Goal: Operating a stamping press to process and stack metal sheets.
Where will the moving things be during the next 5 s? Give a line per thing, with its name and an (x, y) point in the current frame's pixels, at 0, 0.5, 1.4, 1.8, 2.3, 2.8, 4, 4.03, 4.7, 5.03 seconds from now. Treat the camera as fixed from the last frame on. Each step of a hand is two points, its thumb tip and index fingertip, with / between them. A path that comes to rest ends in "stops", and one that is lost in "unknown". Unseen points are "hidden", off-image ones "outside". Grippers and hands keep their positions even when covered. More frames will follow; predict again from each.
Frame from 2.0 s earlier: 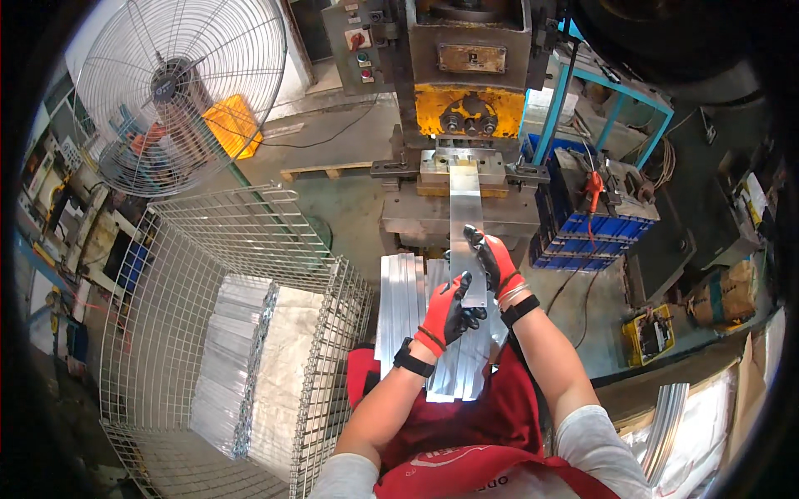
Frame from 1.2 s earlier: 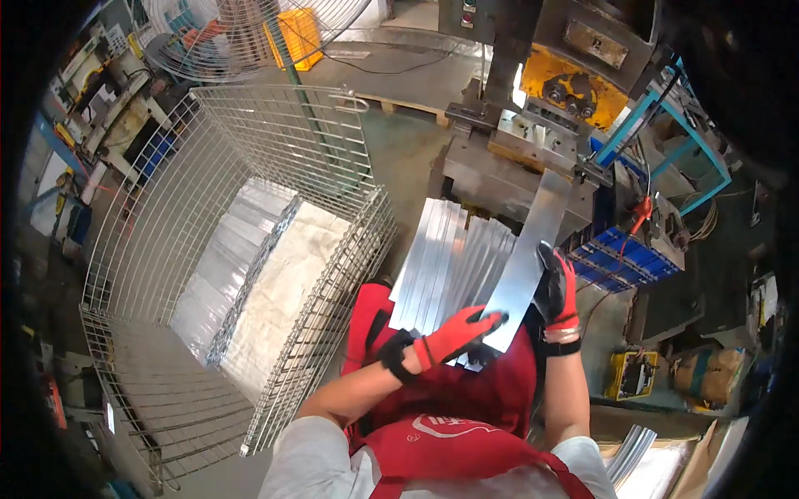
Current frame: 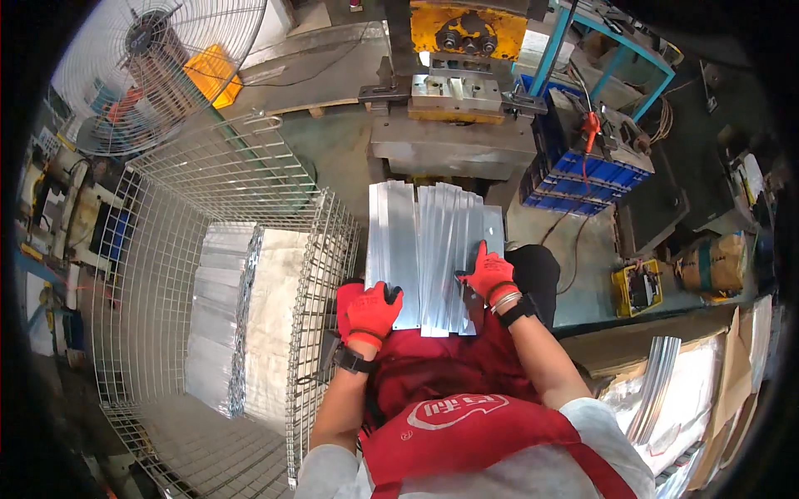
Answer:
orange air blow gun: (591, 127) (591, 127) (591, 127) (595, 126) (602, 132) (590, 219) (479, 143) (476, 142) (473, 127) (480, 129)
left hand: (400, 296)/(384, 294) (400, 293)/(390, 295) (443, 313)/(437, 301) (440, 308)/(433, 293) (435, 292)/(429, 278) (561, 299)/(553, 256) (428, 325)/(437, 312) (429, 325)/(438, 312) (428, 329)/(434, 317) (426, 332)/(432, 319)
right hand: (462, 277)/(488, 240) (473, 265)/(492, 243) (480, 225)/(486, 220) (576, 144)/(593, 135) (596, 138)/(607, 135) (586, 250)/(595, 214) (486, 177)/(501, 161) (485, 174)/(500, 159) (479, 159)/(495, 147) (486, 159)/(503, 150)

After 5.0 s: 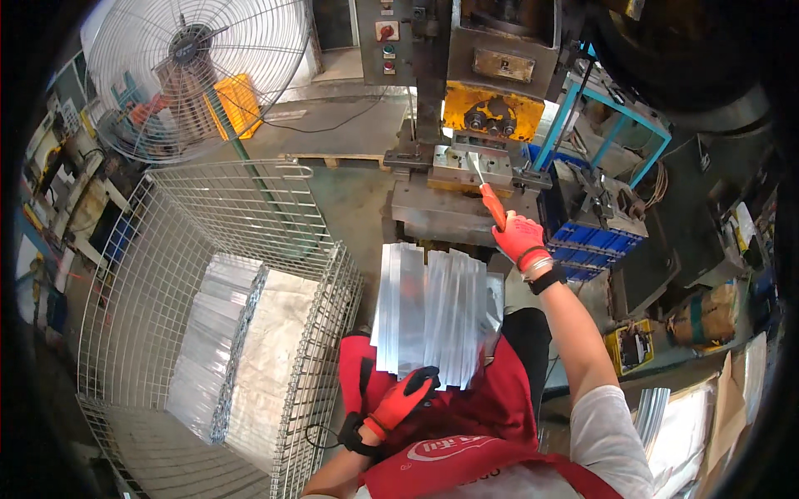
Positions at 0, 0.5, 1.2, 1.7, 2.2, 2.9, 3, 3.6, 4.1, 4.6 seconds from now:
orange air blow gun: (492, 202) (500, 203) (482, 235) (569, 228) (599, 192) (589, 196) stops
left hand: (428, 384)/(433, 373) (428, 385)/(432, 374) (427, 387)/(430, 376) (397, 355)/(405, 349) (395, 317)/(399, 316) (413, 341)/(416, 335) (426, 360)/(426, 351) (443, 392)/(433, 378) (449, 396)/(440, 380) (447, 394)/(440, 377)
right hand: (494, 229)/(509, 222) (500, 232)/(515, 223) (489, 266)/(500, 246) (569, 249)/(577, 234) (589, 205)/(598, 204) (583, 228)/(585, 221) (550, 253)/(554, 242) (475, 343)/(489, 296) (478, 307)/(510, 285) (486, 302)/(510, 289)

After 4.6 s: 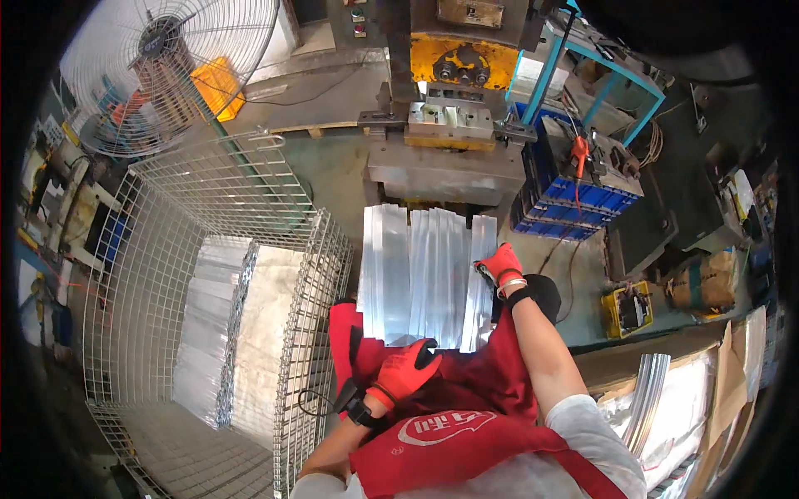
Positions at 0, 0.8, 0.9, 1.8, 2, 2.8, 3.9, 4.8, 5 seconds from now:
flat silver metal strip: (479, 282) (456, 239) (444, 234) (453, 188) (455, 188) (453, 178) (452, 179) (450, 198) (450, 216)
left hand: (436, 359)/(429, 342) (457, 334)/(447, 300) (449, 337)/(448, 311) (454, 261)/(459, 248) (447, 247)/(460, 253) (450, 225)/(464, 230) (447, 219)/(457, 228) (440, 257)/(444, 256) (431, 290)/(429, 288)
right hand: (476, 262)/(501, 248) (486, 210)/(483, 196) (480, 215)/(481, 199) (461, 203)/(454, 200) (459, 201)/(452, 199) (460, 206)/(454, 207) (459, 205)/(452, 204) (462, 213)/(460, 209) (469, 241)/(490, 203)

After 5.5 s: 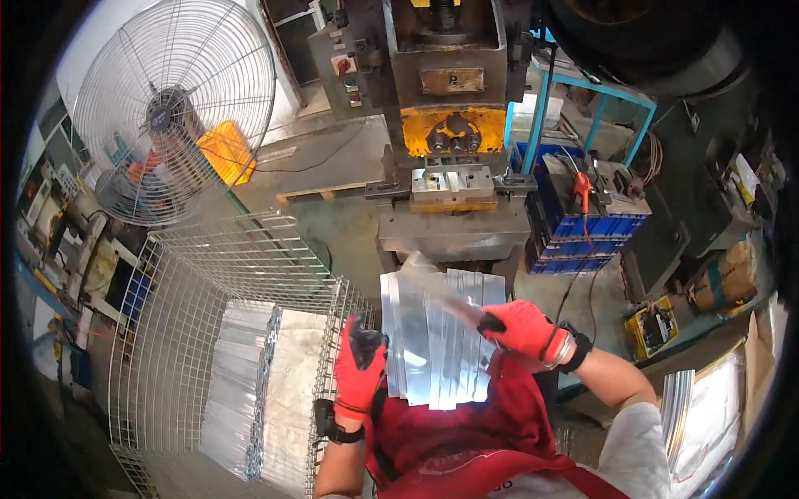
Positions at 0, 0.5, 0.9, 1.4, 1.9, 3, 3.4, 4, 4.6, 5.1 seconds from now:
flat silver metal strip: (452, 299) (459, 254) (457, 249) (456, 245) (457, 244) (457, 243) (474, 283) (420, 318) (411, 336) (409, 337)
left hand: (391, 348)/(375, 324) (466, 332)/(468, 315) (458, 304)/(470, 307) (459, 291)/(469, 295) (457, 292)/(464, 295) (459, 294)/(467, 295) (478, 348)/(484, 341) (436, 382)/(404, 376) (422, 385)/(394, 371) (420, 368)/(392, 349)
right hand: (487, 329)/(487, 317) (466, 253)/(461, 255) (462, 247)/(459, 252) (469, 254)/(461, 258) (466, 258)/(458, 260) (468, 259)/(459, 260) (506, 291)/(494, 289) (493, 326)/(488, 321) (483, 337)/(512, 313) (499, 325)/(519, 312)

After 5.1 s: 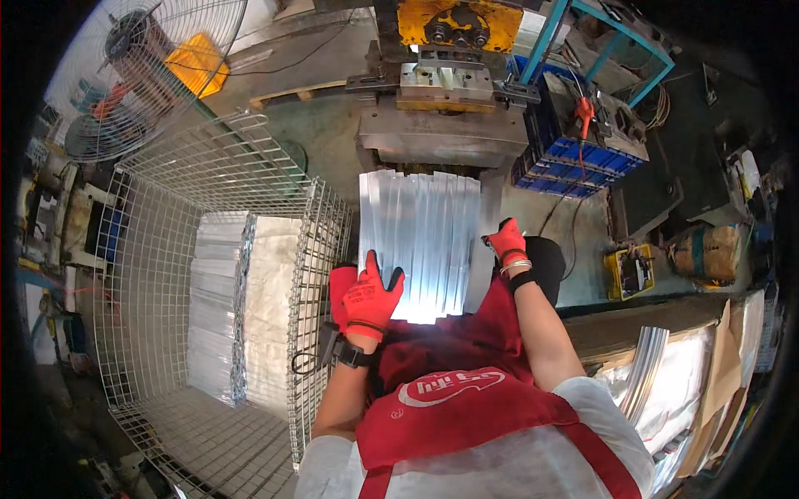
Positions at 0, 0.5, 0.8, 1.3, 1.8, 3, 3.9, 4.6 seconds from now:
flat silver metal strip: (486, 241) (474, 194) (450, 153) (447, 146) (448, 147) (447, 148) (492, 219) (454, 156)
left hand: (401, 278)/(371, 256) (456, 285)/(459, 259) (462, 258)/(453, 217) (446, 199)/(455, 202) (447, 198)/(458, 198) (447, 193)/(459, 194) (426, 270)/(422, 250) (447, 218)/(468, 219)
right hand: (484, 236)/(505, 226) (489, 178)/(483, 174) (464, 165)/(457, 152) (453, 159)/(446, 167) (454, 159)/(453, 173) (458, 161)/(446, 162) (478, 247)/(463, 214) (457, 128)/(462, 139)

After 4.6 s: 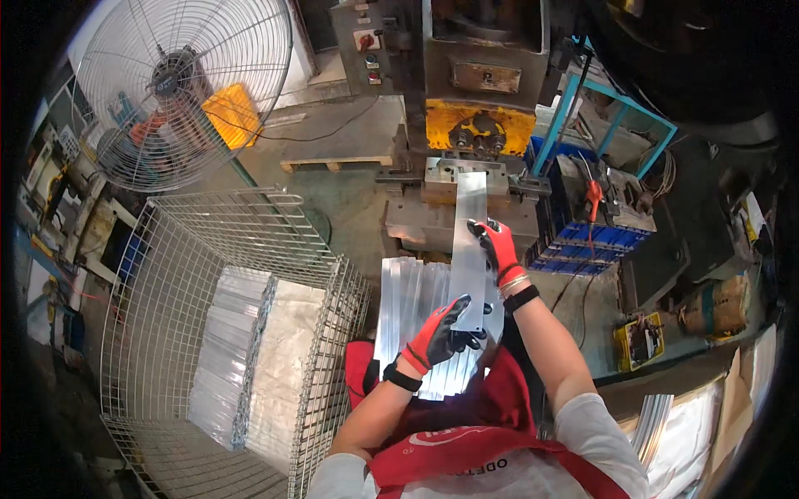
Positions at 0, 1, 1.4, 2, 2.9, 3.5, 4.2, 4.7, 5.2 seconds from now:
flat silver metal strip: (469, 249) (466, 239) (467, 240) (465, 241) (477, 342) (345, 342) (411, 329) (415, 325) hidden
left hand: (460, 307)/(479, 308) (463, 287)/(472, 289) (463, 287)/(471, 288) (462, 290)/(469, 285) (454, 419)/(468, 396) (360, 386)/(367, 375) (405, 371)/(398, 374) (417, 363)/(398, 332) (425, 371)/(414, 337)
right hand: (474, 222)/(477, 233) (470, 243)/(460, 242) (471, 242)/(461, 239) (469, 247)/(462, 241) (493, 337)/(476, 330) (435, 366)/(427, 343) (460, 341)/(464, 318) (467, 329)/(484, 299) (445, 351)/(459, 315)

